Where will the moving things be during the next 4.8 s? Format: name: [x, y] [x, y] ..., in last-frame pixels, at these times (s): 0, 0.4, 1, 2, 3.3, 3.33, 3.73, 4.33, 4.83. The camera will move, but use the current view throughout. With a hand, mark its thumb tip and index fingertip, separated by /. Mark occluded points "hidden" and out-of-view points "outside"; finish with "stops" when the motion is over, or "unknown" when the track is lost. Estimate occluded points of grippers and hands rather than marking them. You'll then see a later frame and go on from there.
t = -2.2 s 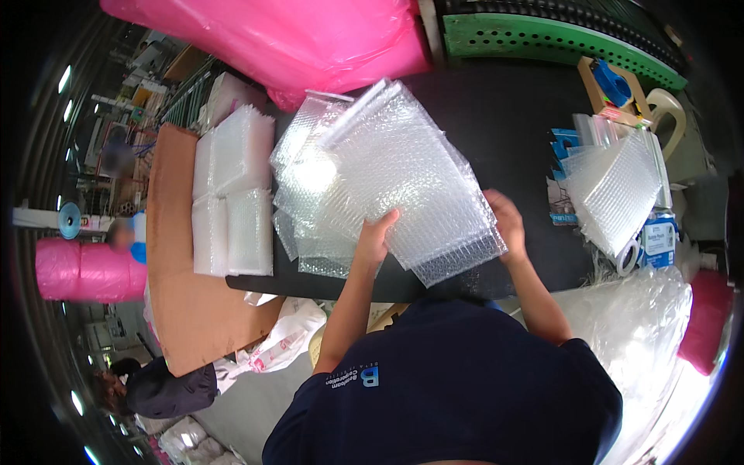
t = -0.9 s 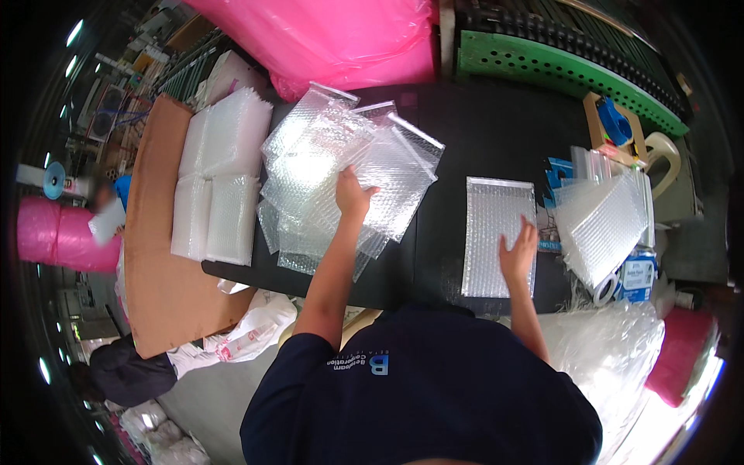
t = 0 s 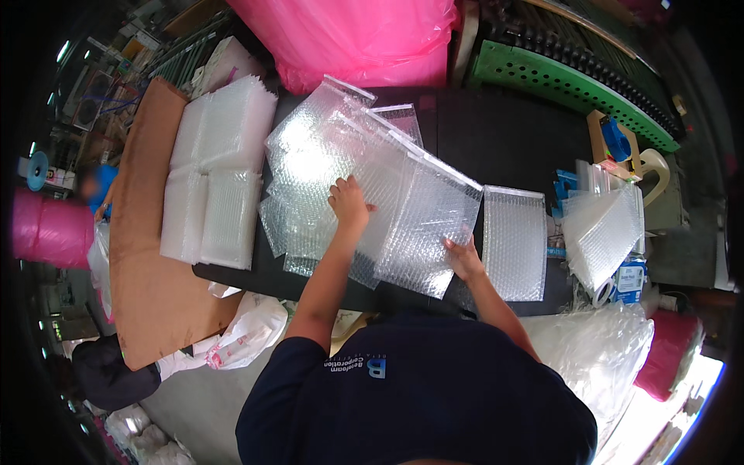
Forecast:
stack of clear bubble mailers: [424, 227] [427, 227] [430, 192] [427, 253] [514, 254] stops
stack of clear bubble mailers: hidden hidden hidden [381, 196] [409, 221] [406, 223] [394, 216] [361, 224] [413, 198]
left hand: [369, 199]/[352, 178] [379, 206]/[373, 192] [379, 226]/[378, 192] [407, 269]/[403, 250] [353, 183]/[334, 161] [340, 169]/[311, 141] [344, 226]/[347, 215] [334, 214]/[334, 203] [343, 177]/[320, 152]
right hand: [447, 241]/[452, 224] [444, 248]/[441, 241] [435, 237]/[451, 209] [454, 273]/[465, 247] [440, 251]/[439, 242] [437, 252]/[436, 247] [417, 247]/[425, 232] [396, 242]/[401, 224] [440, 240]/[453, 218]

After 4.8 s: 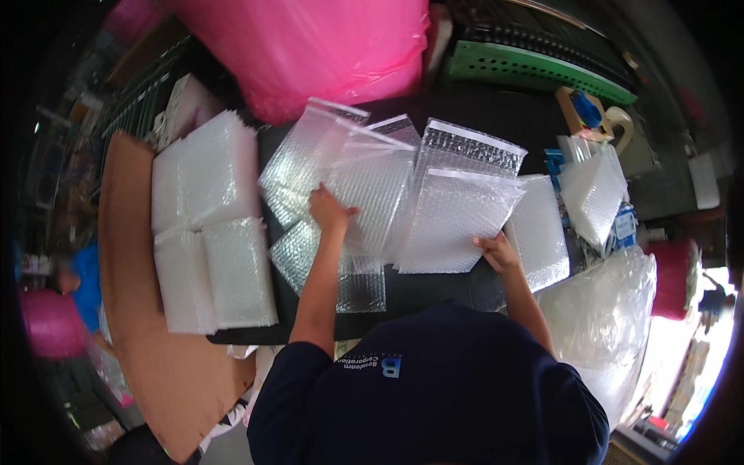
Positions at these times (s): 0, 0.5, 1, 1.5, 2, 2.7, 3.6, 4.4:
stack of clear bubble mailers: [457, 209] [489, 214] [475, 274] [467, 268] [468, 306] stops
stack of clear bubble mailers: hidden hidden [382, 199] [378, 199] [386, 213] [476, 222] [411, 213] [371, 234]
left hand: [353, 203]/[322, 182] [423, 255]/[410, 214] [434, 272]/[426, 251] [373, 216]/[341, 197] [349, 236]/[337, 214] [395, 200]/[395, 192] [333, 215]/[308, 213] [363, 272]/[347, 244]
right hand: [474, 241]/[477, 218] [481, 250]/[496, 213] [468, 278]/[471, 255] [475, 285]/[493, 264] [421, 255]/[441, 216] [503, 246]/[496, 231] [447, 231]/[443, 213] [403, 262]/[403, 229]

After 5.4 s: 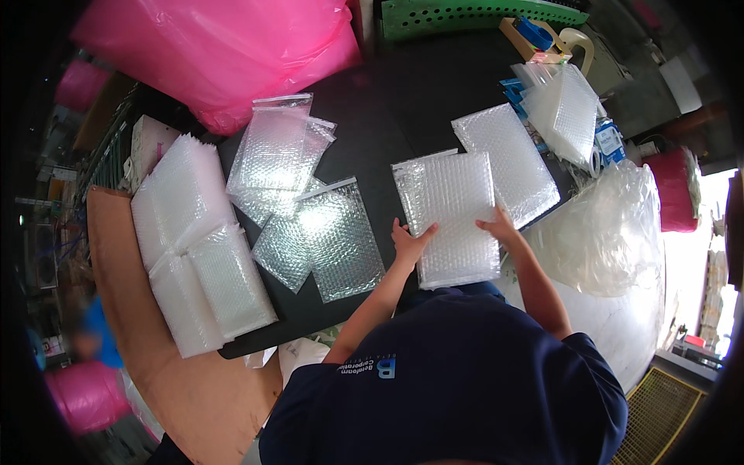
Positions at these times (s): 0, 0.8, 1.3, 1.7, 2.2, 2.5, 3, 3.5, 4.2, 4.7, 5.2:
stack of clear bubble mailers: [443, 213] [420, 203] [446, 205] [446, 191] [442, 191] [441, 188] [443, 189] hidden hidden hidden hidden
stack of clear bubble mailers: [450, 220] [409, 196] [437, 210] [438, 200] [432, 198] [431, 196] [433, 197] [409, 105] [389, 81] stops
stack of clear bubble mailers: [341, 239] [341, 239] [341, 239] [341, 239] [341, 239] [341, 239] [341, 239] [335, 243] [366, 206] [420, 183] [319, 144]
left hand: [434, 227]/[393, 221] [373, 228]/[358, 216] [428, 228]/[439, 171] [433, 221]/[452, 170] [434, 219]/[450, 170] [435, 216]/[450, 167] [434, 216]/[445, 174] [343, 226]/[303, 232] [309, 193]/[313, 194] [281, 168]/[249, 153] [303, 215]/[294, 193]
right hand: [476, 223]/[488, 200] [434, 223]/[437, 174] [453, 209]/[463, 175] [528, 212]/[500, 199] [503, 193]/[494, 194] [494, 193]/[487, 187] [477, 203]/[484, 170] [442, 127]/[440, 114] [403, 229]/[397, 229] [453, 218]/[452, 211] [379, 203]/[374, 168]

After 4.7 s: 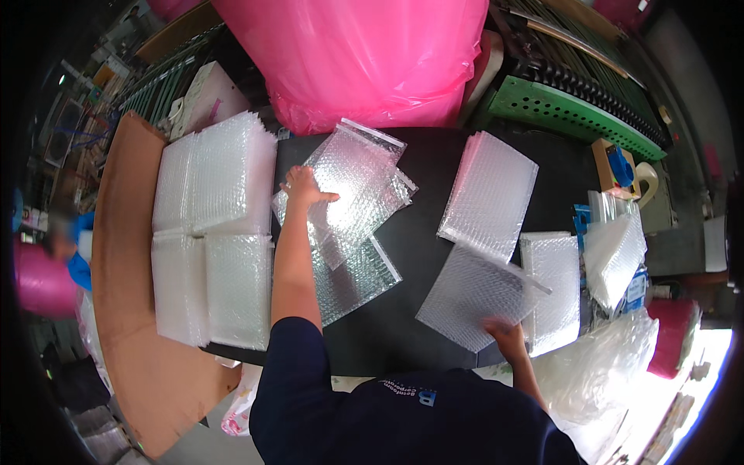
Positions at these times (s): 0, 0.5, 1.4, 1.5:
stack of clear bubble mailers: [479, 296] [424, 248] [438, 234] [433, 233]
left hand: [335, 200]/[307, 167] [357, 286]/[353, 255] [356, 251]/[368, 227] [352, 224]/[357, 199]
right hand: [485, 327]/[487, 319] [439, 307]/[444, 266] [460, 283]/[464, 251] [464, 281]/[469, 250]

